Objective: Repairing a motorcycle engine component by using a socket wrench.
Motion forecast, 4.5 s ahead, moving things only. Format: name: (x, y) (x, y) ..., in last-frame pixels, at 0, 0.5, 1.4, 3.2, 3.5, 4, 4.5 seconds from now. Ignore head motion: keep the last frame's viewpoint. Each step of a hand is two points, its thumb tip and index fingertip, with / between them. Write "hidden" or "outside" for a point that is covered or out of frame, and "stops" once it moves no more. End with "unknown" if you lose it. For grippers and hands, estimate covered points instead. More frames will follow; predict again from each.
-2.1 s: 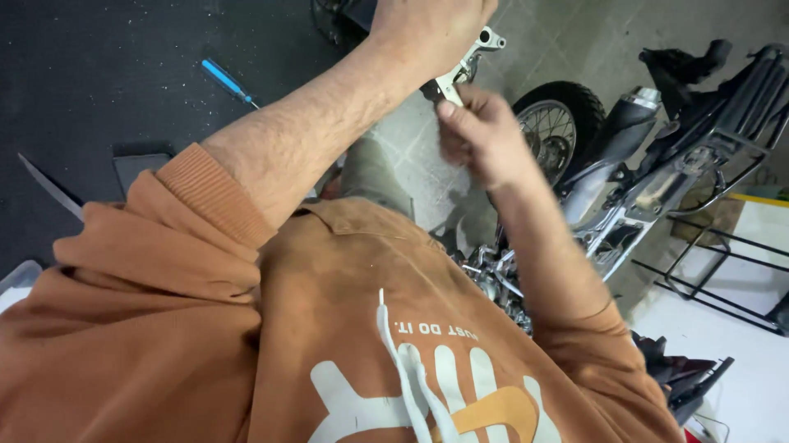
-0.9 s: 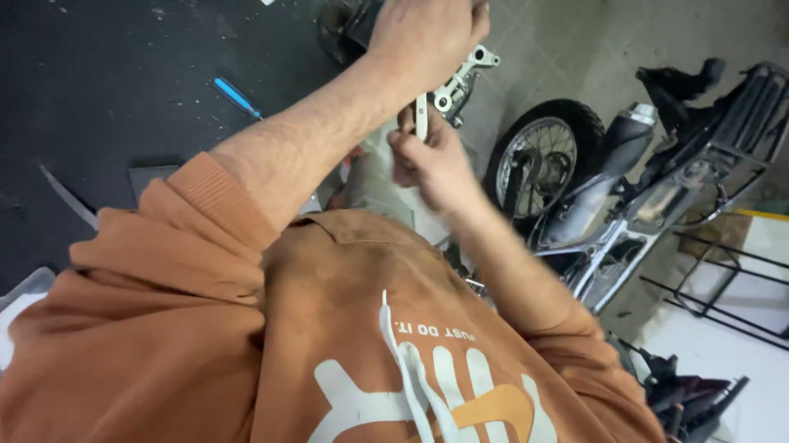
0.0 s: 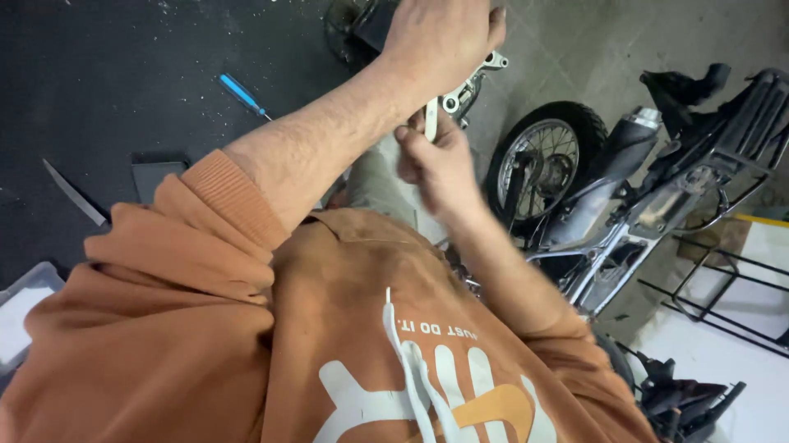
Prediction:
silver wrench: (432, 121) (458, 99) (460, 94) hidden (463, 101) (447, 112) (464, 98)
right hand: (411, 122)/(420, 120) (447, 124)/(445, 123) (456, 117)/(452, 118) (477, 84)/(461, 75) (448, 128)/(447, 123) (437, 114)/(438, 114) (452, 134)/(442, 124)

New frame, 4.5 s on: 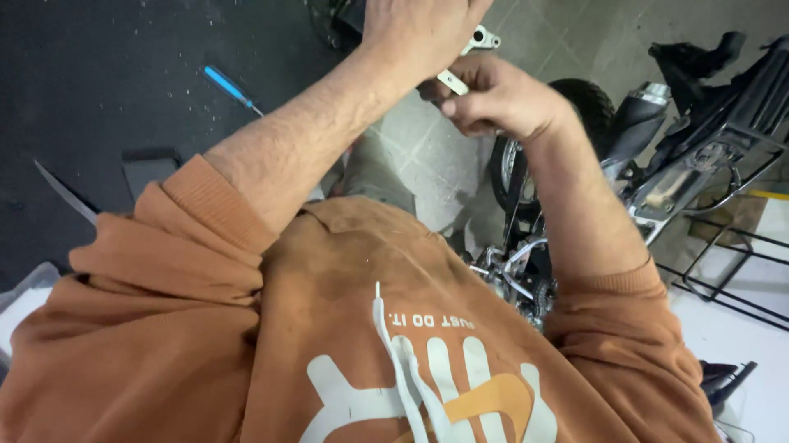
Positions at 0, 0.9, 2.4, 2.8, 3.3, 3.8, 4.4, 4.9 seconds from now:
silver wrench: (455, 85) (466, 67) (403, 116) (416, 111) (432, 104) (441, 34) hidden hidden
right hand: (444, 123)/(434, 113) (455, 92)/(456, 91) (382, 111)/(388, 108) (461, 74)/(457, 65) (411, 129)/(419, 130) (435, 96)/(442, 63) (436, 66)/(438, 49) (447, 64)/(460, 46)

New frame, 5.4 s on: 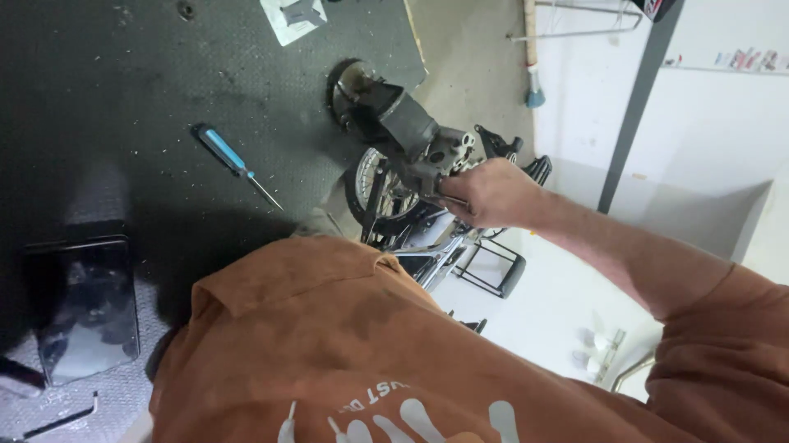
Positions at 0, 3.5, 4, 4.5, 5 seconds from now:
silver wrench: hidden hidden hidden (481, 151) (481, 205)
right hand: (447, 206)/(463, 200) (430, 192)/(428, 207) (428, 219)/(446, 213) (433, 205)/(434, 191) (584, 435)/(526, 375)

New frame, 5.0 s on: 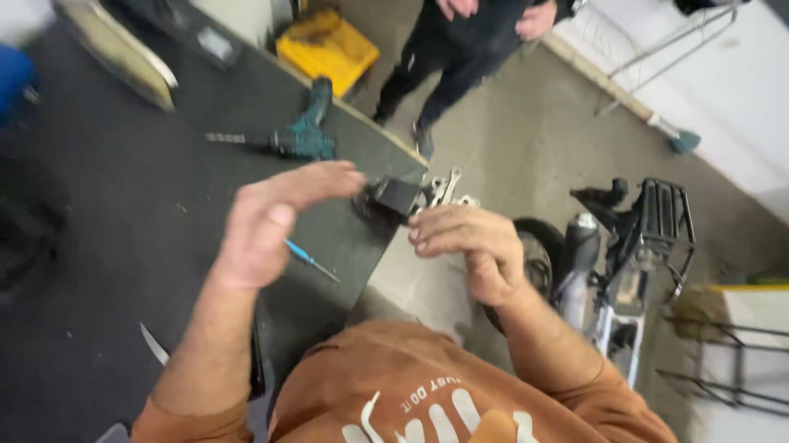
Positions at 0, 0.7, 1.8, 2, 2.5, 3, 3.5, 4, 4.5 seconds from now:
left hand: (271, 203)/(331, 186) (569, 336)/(563, 245) outside/(662, 308) outside/(656, 341) (666, 442)/(620, 309) (632, 422)/(566, 276) (404, 343)/(440, 249) (611, 411)/(572, 292) (617, 414)/(600, 291)
right hand: (450, 268)/(420, 254) outside/(647, 303) outside/(679, 312) outside/(710, 326) outside/(691, 324) outside outside outside/(647, 325) outside/(660, 308)

